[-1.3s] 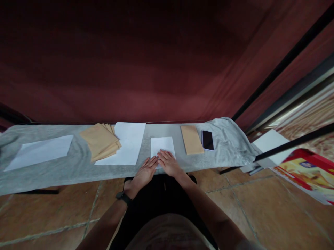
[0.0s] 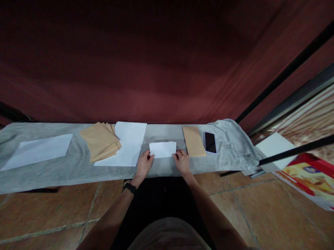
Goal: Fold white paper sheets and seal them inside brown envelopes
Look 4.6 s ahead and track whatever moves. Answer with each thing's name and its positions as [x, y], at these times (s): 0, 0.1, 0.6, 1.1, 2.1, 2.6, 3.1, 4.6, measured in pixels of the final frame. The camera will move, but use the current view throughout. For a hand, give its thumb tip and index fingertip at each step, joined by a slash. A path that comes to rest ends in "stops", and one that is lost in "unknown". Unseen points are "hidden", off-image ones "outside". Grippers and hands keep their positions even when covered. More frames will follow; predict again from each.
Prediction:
left hand: [153, 156]/[152, 152] [153, 155]/[151, 149] [153, 155]/[151, 147] [158, 156]/[160, 149] [165, 152]/[161, 144] [160, 154]/[160, 145] [162, 153]/[157, 145] [159, 162]/[156, 154]
right hand: [175, 154]/[174, 155] [175, 154]/[174, 155] [175, 154]/[175, 155] [167, 157]/[166, 151] [171, 156]/[171, 148] [160, 152]/[161, 145] [168, 152]/[170, 144] [168, 162]/[171, 153]

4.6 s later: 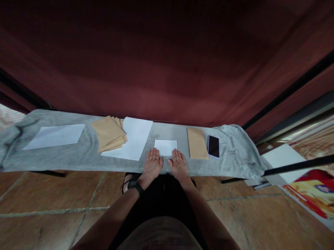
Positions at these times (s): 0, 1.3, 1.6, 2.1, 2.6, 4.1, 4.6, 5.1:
left hand: [161, 160]/[159, 151] [162, 150]/[159, 142] [158, 149]/[156, 142] [157, 149]/[156, 142] [161, 150]/[161, 149] [167, 154]/[165, 145] [169, 158]/[170, 149] [172, 171]/[172, 156]
right hand: [170, 161]/[173, 152] [171, 149]/[174, 142] [171, 149]/[175, 142] [171, 158]/[171, 149] [180, 140]/[179, 142] [176, 157]/[178, 148] stops

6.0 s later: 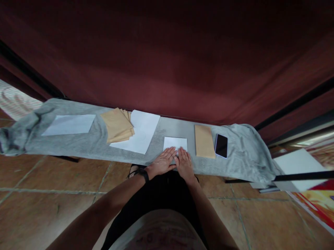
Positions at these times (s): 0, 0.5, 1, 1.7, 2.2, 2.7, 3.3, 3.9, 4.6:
left hand: [176, 166]/[176, 153] [173, 166]/[172, 152] [173, 167]/[174, 154] [179, 151]/[179, 143] [174, 148]/[176, 140] [173, 147]/[172, 138] [177, 153]/[178, 145] [172, 152]/[173, 145] [174, 156]/[176, 147]
right hand: [176, 159]/[178, 150] [178, 159]/[182, 150] [178, 160]/[182, 151] [178, 159]/[182, 150] [177, 149]/[177, 142] [180, 147]/[183, 139] [180, 148]/[184, 140] [181, 141]/[181, 138] [177, 152]/[178, 145]

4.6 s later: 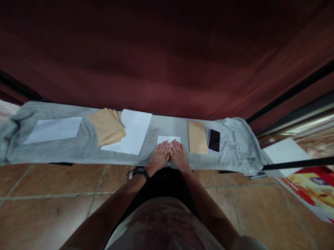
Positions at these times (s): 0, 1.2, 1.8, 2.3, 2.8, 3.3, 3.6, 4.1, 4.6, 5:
left hand: [168, 155]/[170, 145] [171, 156]/[174, 147] [171, 157]/[173, 147] [170, 149]/[169, 140] [167, 146]/[166, 137] [163, 144]/[160, 136] [163, 144]/[160, 136] [164, 150]/[161, 141] [163, 151]/[161, 141] [161, 149]/[157, 141]
right hand: [171, 150]/[171, 143] [173, 155]/[174, 146] [174, 157]/[176, 147] [174, 156]/[176, 147] [169, 147]/[171, 141] [173, 146]/[177, 139] [173, 146]/[177, 139] [173, 146]/[177, 139] [167, 153]/[168, 145] [174, 156]/[177, 147]

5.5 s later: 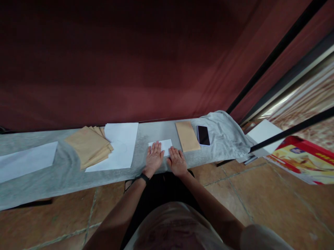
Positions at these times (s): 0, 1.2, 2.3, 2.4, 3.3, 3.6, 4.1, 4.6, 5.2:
left hand: [162, 152]/[160, 144] [153, 158]/[159, 155] [162, 155]/[158, 147] [162, 156]/[158, 147] [160, 157]/[160, 148] [157, 154]/[154, 146] stops
right hand: [167, 159]/[169, 149] [177, 156]/[177, 147] [161, 152]/[161, 145] [162, 152]/[162, 144] [162, 154]/[161, 146] [165, 152]/[166, 144] [166, 152]/[168, 144] [167, 152]/[169, 144] [163, 152]/[165, 144]

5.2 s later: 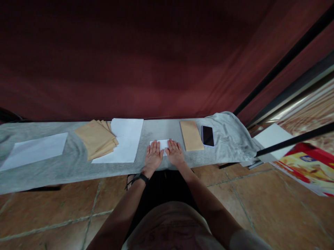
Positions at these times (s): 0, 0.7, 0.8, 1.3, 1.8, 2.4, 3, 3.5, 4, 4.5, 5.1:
left hand: [162, 151]/[158, 143] [153, 154]/[150, 145] [155, 155]/[152, 146] [165, 162]/[163, 152] [159, 163]/[158, 152] [152, 159]/[158, 154] [153, 148]/[152, 146] [152, 152]/[151, 143] [155, 153]/[157, 146] [163, 155]/[164, 146] [161, 152]/[155, 144]
right hand: [166, 150]/[169, 142] [173, 151]/[174, 144] [173, 151]/[174, 144] [170, 153]/[172, 145] [169, 157]/[171, 148] [170, 157]/[171, 148] [176, 146]/[174, 147] [175, 146]/[175, 143] [175, 148]/[175, 142] [164, 152]/[165, 145] [169, 152]/[173, 143]

